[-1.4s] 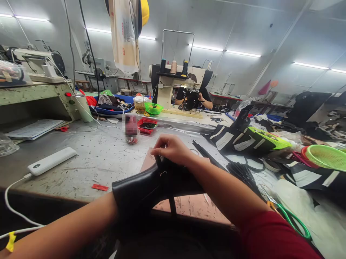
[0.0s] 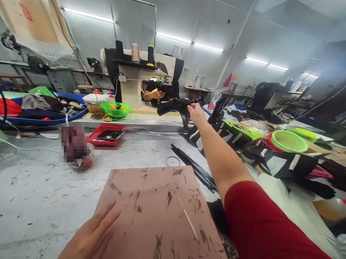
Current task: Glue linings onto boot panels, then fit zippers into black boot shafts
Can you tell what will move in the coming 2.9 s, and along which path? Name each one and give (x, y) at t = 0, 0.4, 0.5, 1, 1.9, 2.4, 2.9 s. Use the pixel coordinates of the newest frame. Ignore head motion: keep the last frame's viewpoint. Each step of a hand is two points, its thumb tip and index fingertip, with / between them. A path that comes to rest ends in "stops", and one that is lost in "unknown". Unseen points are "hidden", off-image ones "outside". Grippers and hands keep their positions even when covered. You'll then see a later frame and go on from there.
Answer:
black leather boot upper with strap: (175, 107) (188, 116) stops
black zipper: hidden hidden hidden hidden (323, 171) (160, 250) (172, 252)
right hand: (188, 105)/(187, 105) (185, 221)/(174, 196) (185, 208)/(176, 188) (236, 177)/(236, 177) outside/(331, 181) (182, 247)/(175, 249) (177, 255)/(169, 248)

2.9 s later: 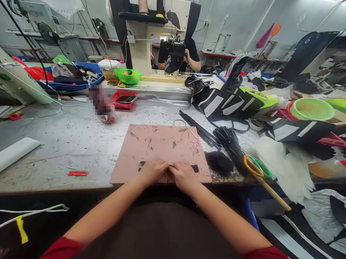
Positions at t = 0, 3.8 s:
black zipper: (169, 168) (155, 171)
right hand: (172, 171)/(167, 169) (136, 122)/(139, 111)

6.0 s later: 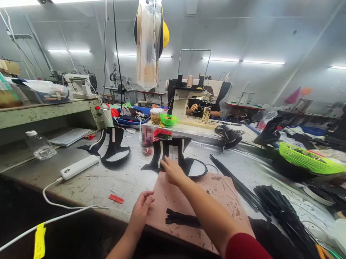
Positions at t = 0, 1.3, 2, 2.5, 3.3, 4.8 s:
black zipper: (187, 220) (187, 220) (187, 220) (187, 220) (187, 220) (197, 216)
black boot panel with white lining: (174, 156) outside outside outside (189, 245) (191, 243)
left hand: (152, 195)/(153, 194) outside unknown
right hand: (167, 172)/(160, 161) outside unknown

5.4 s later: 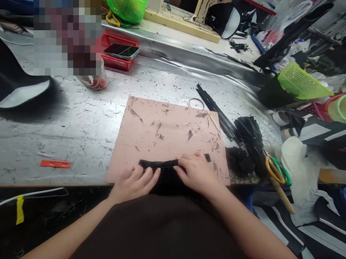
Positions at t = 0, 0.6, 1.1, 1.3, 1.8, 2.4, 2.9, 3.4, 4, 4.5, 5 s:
black zipper: (170, 163) (173, 163) (172, 162) (171, 162) (167, 162) (159, 162) (155, 159) (158, 157) (157, 158) (156, 158) (153, 155)
black boot panel with white lining: (169, 181) (181, 181) (186, 176) (186, 176) (189, 180) (190, 187) (189, 182) (161, 172) (158, 173) (158, 172) (164, 170)
scissors with yellow and green handles: (276, 167) (276, 167) (276, 167) (276, 167) (276, 167) (276, 167) (276, 167) (281, 162) (211, 189) (211, 186) (276, 163)
left hand: (155, 184)/(158, 170) (173, 192)/(174, 176) (172, 186)/(174, 175) (174, 185)/(173, 175) (185, 190)/(186, 171) (195, 183)/(191, 170) (195, 168)/(202, 156) (196, 167)/(199, 157) (194, 169)/(198, 159) (194, 169)/(197, 158) (193, 164)/(197, 152)
right hand: (176, 165)/(181, 172) (185, 165)/(192, 162) (192, 163)/(196, 162) (194, 160)/(198, 162) (195, 160)/(197, 160) (198, 160)/(202, 162) (209, 170)/(199, 163) (277, 173)/(291, 161) (209, 188)/(204, 181) (210, 183)/(205, 182) (289, 165)/(293, 162)

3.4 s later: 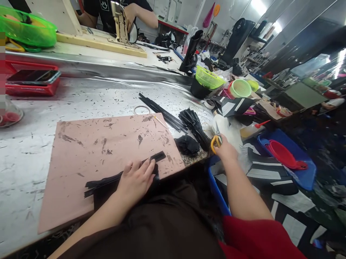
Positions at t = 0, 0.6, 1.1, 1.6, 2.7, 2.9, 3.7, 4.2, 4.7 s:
black zipper: (116, 178) (114, 181) (114, 180) (110, 180) (104, 189) (103, 190) (103, 190) (88, 211) (122, 216)
black boot panel with white lining: (116, 193) (114, 195) (114, 195) (118, 190) (146, 187) (145, 188) (147, 188) (148, 195) (130, 238)
scissors with yellow and green handles: (217, 139) (174, 185) (174, 182) (218, 141) (220, 143) stops
left hand: (152, 172)/(153, 161) (151, 174)/(152, 163) (151, 174)/(151, 163) (148, 170)/(149, 158) (150, 164)/(149, 163) (151, 165)/(151, 165) (153, 166)/(152, 166) (150, 181)/(151, 180) outside/(103, 243)
right hand: (216, 148)/(220, 136) (164, 185)/(164, 181) (164, 180)/(165, 181) (219, 140)/(222, 136) (159, 158)/(155, 160) (155, 160)/(152, 162) (157, 161)/(153, 164) (178, 181)/(178, 180) (154, 240)/(166, 236)

